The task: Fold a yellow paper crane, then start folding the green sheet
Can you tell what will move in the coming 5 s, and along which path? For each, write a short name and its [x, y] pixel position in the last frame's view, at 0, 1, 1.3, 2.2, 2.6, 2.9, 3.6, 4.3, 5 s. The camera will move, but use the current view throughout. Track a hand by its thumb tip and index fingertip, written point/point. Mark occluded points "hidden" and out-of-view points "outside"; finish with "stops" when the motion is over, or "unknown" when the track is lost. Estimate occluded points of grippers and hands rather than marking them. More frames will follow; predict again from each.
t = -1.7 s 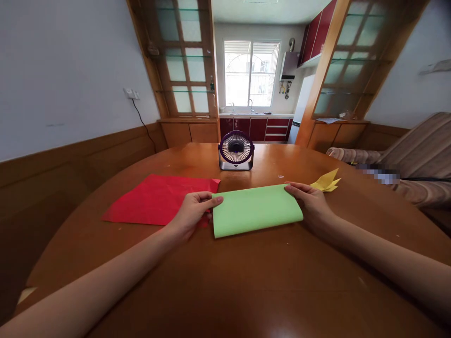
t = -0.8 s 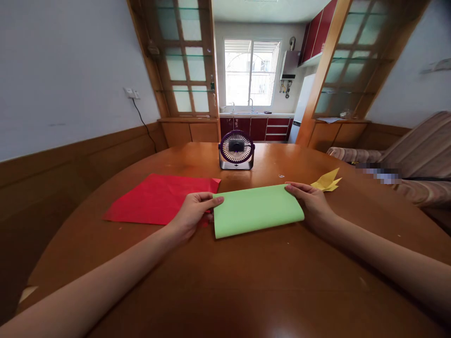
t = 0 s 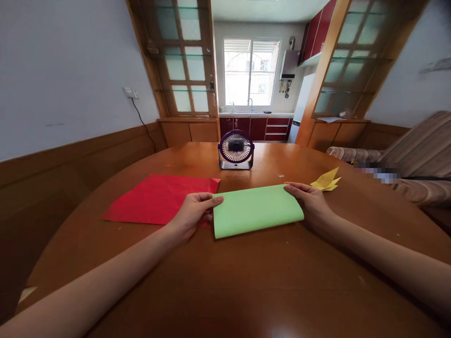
left hand: [226, 198]/[220, 205] [224, 198]/[220, 202] [224, 197]/[221, 198] [224, 199]/[222, 200] [224, 199]/[223, 201] [224, 199]/[222, 201] [223, 202]/[223, 204] [235, 209]/[246, 209] [258, 221]/[254, 205]
right hand: [286, 187]/[286, 186] [286, 188]/[286, 186] [286, 189]/[287, 187] [285, 189]/[285, 188] [284, 190]/[284, 189] [284, 190]/[283, 189] [275, 198]/[275, 201] stops

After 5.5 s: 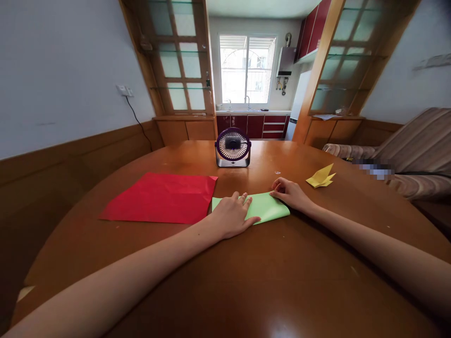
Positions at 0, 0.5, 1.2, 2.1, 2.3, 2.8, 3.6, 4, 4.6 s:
left hand: [260, 218]/[251, 197] [265, 222]/[252, 198] [233, 224]/[224, 192] [230, 249]/[241, 226] [228, 251]/[240, 228] unknown
right hand: [270, 193]/[273, 191] [279, 211]/[264, 209] [271, 234]/[254, 225] [265, 236]/[251, 231] [268, 234]/[255, 232] [285, 229]/[276, 231] [295, 218]/[295, 224] [280, 225]/[272, 220] [267, 211]/[263, 212]

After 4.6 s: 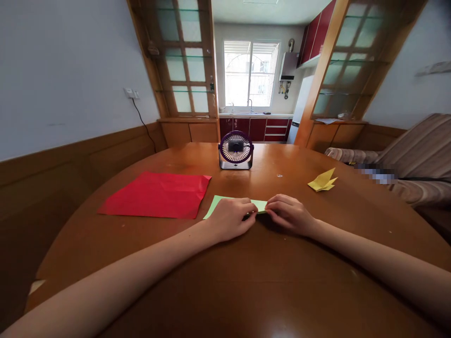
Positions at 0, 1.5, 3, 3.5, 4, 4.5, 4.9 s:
green paper sheet: [250, 205] [263, 213] [255, 224] [255, 222] [253, 223] [253, 223] [249, 226]
left hand: [254, 214]/[256, 217] [229, 193]/[228, 198] [255, 219]/[260, 205] [256, 226]/[257, 206] [244, 236]/[244, 208] [249, 251]/[249, 216] [251, 241]/[248, 216]
right hand: [269, 214]/[266, 215] [285, 189]/[287, 195] [272, 197]/[272, 199] [268, 218]/[260, 201] [269, 221]/[261, 201] [266, 225]/[255, 202] [255, 229]/[243, 209]

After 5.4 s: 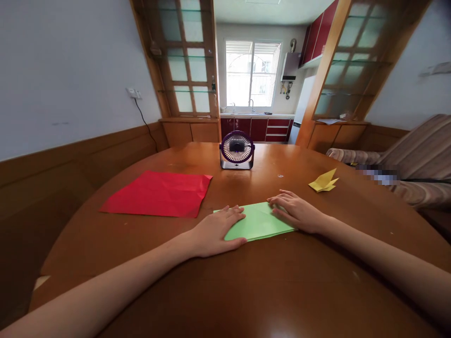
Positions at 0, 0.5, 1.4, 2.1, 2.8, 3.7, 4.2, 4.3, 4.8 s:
green paper sheet: [254, 222] [253, 218] [244, 212] [246, 213] [248, 211] [249, 207] stops
left hand: [246, 242]/[247, 217] [239, 226]/[238, 230] [225, 201]/[230, 190] [236, 245]/[240, 210] [239, 246]/[247, 214] [240, 235]/[248, 234] [241, 239]/[248, 242] [241, 240]/[247, 245] [244, 235]/[254, 233]
right hand: [274, 212]/[269, 208] [284, 196]/[279, 196] [273, 220]/[263, 216] [276, 220]/[264, 215] [276, 234]/[260, 218] [280, 228]/[271, 227] [270, 210]/[274, 217] [268, 212]/[272, 216] [266, 214]/[267, 212]

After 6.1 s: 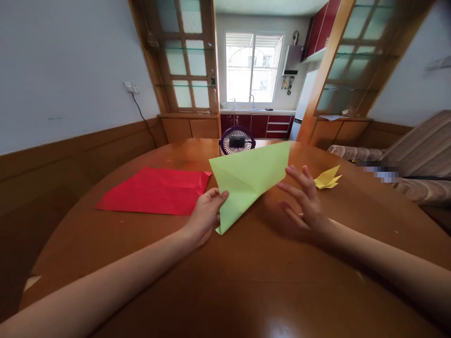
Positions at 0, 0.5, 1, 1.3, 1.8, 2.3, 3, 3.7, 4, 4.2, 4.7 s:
green paper sheet: [247, 180] [245, 208] [248, 207] [250, 208] [249, 207] [249, 202] stops
left hand: [230, 190]/[229, 194] [223, 194]/[215, 183] [231, 215]/[231, 204] [238, 241]/[244, 207] [238, 236]/[243, 215] [243, 238]/[247, 222] [250, 230]/[252, 232] [246, 233]/[254, 232] [245, 232]/[253, 232] stops
right hand: [281, 204]/[278, 184] [267, 212]/[258, 196] [272, 210]/[260, 201] [273, 211]/[260, 208] [276, 224]/[264, 214] [274, 229]/[262, 225] [272, 201]/[276, 209] [268, 204]/[269, 206] [270, 218]/[261, 215] [269, 220]/[258, 217] [269, 219]/[256, 214]

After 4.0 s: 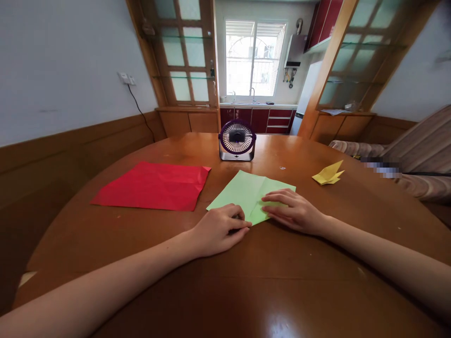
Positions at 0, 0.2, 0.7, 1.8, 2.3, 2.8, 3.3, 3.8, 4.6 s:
left hand: [246, 229]/[254, 228] [246, 228]/[253, 227] [246, 230]/[251, 228] [246, 232]/[253, 228] [247, 231]/[253, 228] [246, 235]/[254, 229] [246, 242]/[254, 231] [238, 227]/[245, 231] [238, 236]/[247, 234]

